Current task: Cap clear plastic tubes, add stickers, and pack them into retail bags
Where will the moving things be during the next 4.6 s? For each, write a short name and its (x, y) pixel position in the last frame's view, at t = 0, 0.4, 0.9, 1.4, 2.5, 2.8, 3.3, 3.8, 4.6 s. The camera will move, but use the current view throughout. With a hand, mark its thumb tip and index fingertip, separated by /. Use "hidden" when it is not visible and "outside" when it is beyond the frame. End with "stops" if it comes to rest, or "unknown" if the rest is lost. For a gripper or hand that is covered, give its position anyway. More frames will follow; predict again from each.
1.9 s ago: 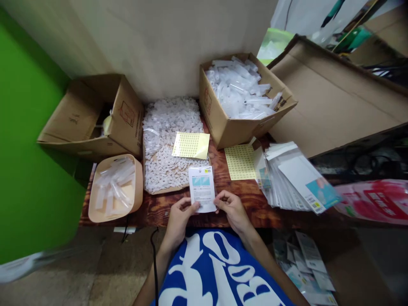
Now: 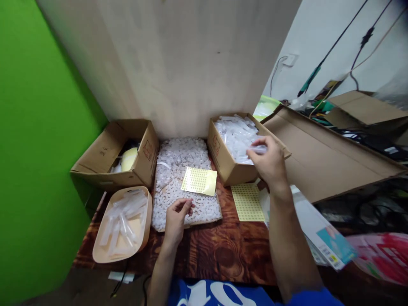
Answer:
yellow sticker sheet: (200, 181) (200, 181) (200, 181) (200, 181) (200, 181) (200, 181) (200, 181) (201, 179) (209, 213)
clear plastic tube: (258, 150) (215, 203) (216, 207) (225, 204) (221, 202) (224, 206) (218, 210) (232, 205) (232, 213)
left hand: (192, 201)/(193, 202) (202, 205)/(201, 202) (208, 208)/(206, 208) (213, 199)/(211, 203) (213, 201)/(210, 199) (210, 202)/(211, 210) (209, 209)/(209, 218) (203, 192)/(207, 182) (214, 208)/(217, 205)
right hand: (246, 151)/(248, 143) (211, 204)/(208, 203) (213, 206)/(213, 206) (222, 202)/(221, 201) (218, 200)/(216, 201) (218, 204)/(218, 205) (213, 209)/(213, 212) (229, 195)/(229, 204) (219, 207)/(216, 208)

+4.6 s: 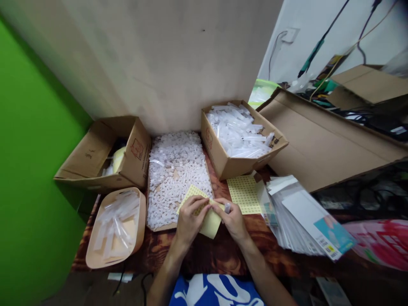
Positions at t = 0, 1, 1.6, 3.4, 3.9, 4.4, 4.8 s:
yellow sticker sheet: (201, 212) (205, 213) (202, 215) (192, 216) stops
clear plastic tube: (226, 208) (225, 211) (221, 209) (194, 198) hidden hidden hidden
clear plastic tube: hidden hidden hidden hidden hidden (246, 132) (191, 194)
left hand: (207, 206)/(210, 202) (209, 205)/(210, 208) (211, 207)/(210, 211) (190, 200)/(192, 194) (167, 203)/(171, 198) unknown
right hand: (212, 204)/(210, 204) (213, 207)/(210, 209) (212, 207)/(210, 206) (188, 201)/(181, 191) (211, 137)/(209, 137) (228, 135)/(230, 137) (184, 195)/(185, 193)

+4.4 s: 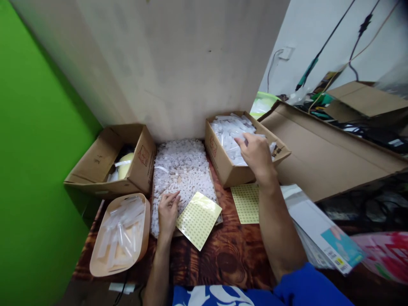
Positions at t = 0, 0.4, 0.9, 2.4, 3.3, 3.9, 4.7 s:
clear plastic tube: (251, 141) (197, 201) (199, 212) hidden (219, 212) (220, 213) (231, 204)
right hand: (234, 143)/(235, 146) (191, 202)/(191, 200) (195, 215)/(196, 213) (227, 198)/(223, 201) (217, 209)/(218, 211) (217, 212)/(218, 216) (220, 201)/(221, 206)

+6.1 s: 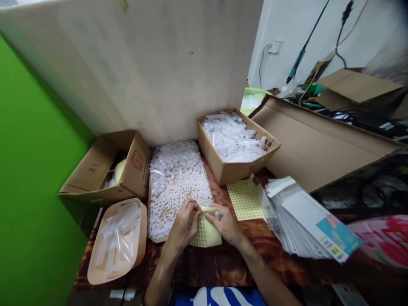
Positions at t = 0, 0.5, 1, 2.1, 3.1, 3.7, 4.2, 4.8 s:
yellow sticker sheet: (205, 227) (197, 225) (197, 225) (188, 229) stops
clear plastic tube: hidden hidden hidden hidden (239, 137) (206, 181) (203, 195) (205, 200)
left hand: (198, 211)/(201, 214) (208, 214)/(208, 217) (212, 215)/(211, 219) (172, 211)/(174, 210) (171, 186)/(170, 179) (189, 194)/(192, 196) (194, 197)/(195, 193) (195, 199)/(197, 199)
right hand: (205, 214)/(203, 213) (203, 215)/(204, 218) (206, 215)/(203, 218) (122, 242)/(116, 212) (228, 135)/(228, 134) (215, 174)/(214, 174) (201, 195)/(200, 195) (203, 199)/(203, 201)

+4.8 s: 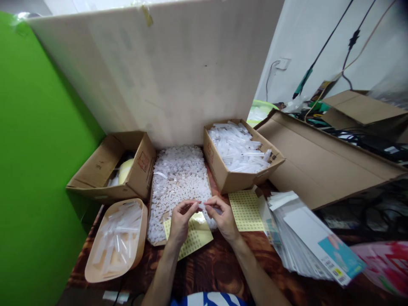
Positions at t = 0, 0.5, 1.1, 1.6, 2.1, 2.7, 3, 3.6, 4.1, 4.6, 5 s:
yellow sticker sheet: (189, 235) (189, 235) (189, 235) (189, 235) (189, 235) (189, 235) (189, 235) (189, 235) (187, 233) (197, 235) (201, 231)
clear plastic tube: (208, 207) (206, 215) (222, 209) (235, 205) (224, 215) (227, 217) (219, 219) (210, 220) (231, 219) (218, 221) (218, 222)
left hand: (198, 205)/(199, 204) (195, 209)/(197, 208) (183, 183)/(182, 182) (190, 193)/(189, 187) (210, 213)/(207, 211) (212, 222)/(210, 211) (211, 220)/(211, 224) (203, 221)/(203, 224) (183, 223)/(183, 214) (192, 216)/(196, 213) (200, 221)/(204, 218)
right hand: (206, 205)/(205, 207) (204, 205)/(206, 212) (236, 209)/(228, 208) (230, 201)/(230, 205) (218, 211)/(218, 215) (218, 213)/(220, 216) (214, 215)/(218, 219) (205, 216)/(210, 220) (230, 204)/(228, 214) (202, 221)/(202, 220) (202, 223)/(202, 221)

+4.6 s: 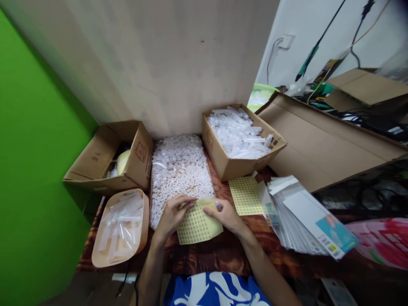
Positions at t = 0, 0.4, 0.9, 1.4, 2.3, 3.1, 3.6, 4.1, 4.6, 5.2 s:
yellow sticker sheet: (199, 221) (202, 217) (205, 215) (202, 215) (202, 218) (199, 218) (198, 219) (189, 230) stops
left hand: (193, 203)/(197, 200) (201, 208)/(205, 205) (202, 208)/(204, 208) (204, 208)/(204, 212) (206, 211)/(205, 214) (213, 208)/(212, 212) (214, 209)/(213, 212) (195, 199)/(196, 197) (166, 233)/(168, 223) (182, 191)/(185, 187)
right hand: (203, 208)/(203, 207) (203, 209)/(203, 208) (204, 209)/(208, 212) (207, 211)/(213, 218) (207, 211)/(214, 217) (206, 209)/(214, 216) (207, 209)/(215, 217) (216, 209)/(213, 211) (125, 243)/(120, 226) (237, 158)/(229, 154)

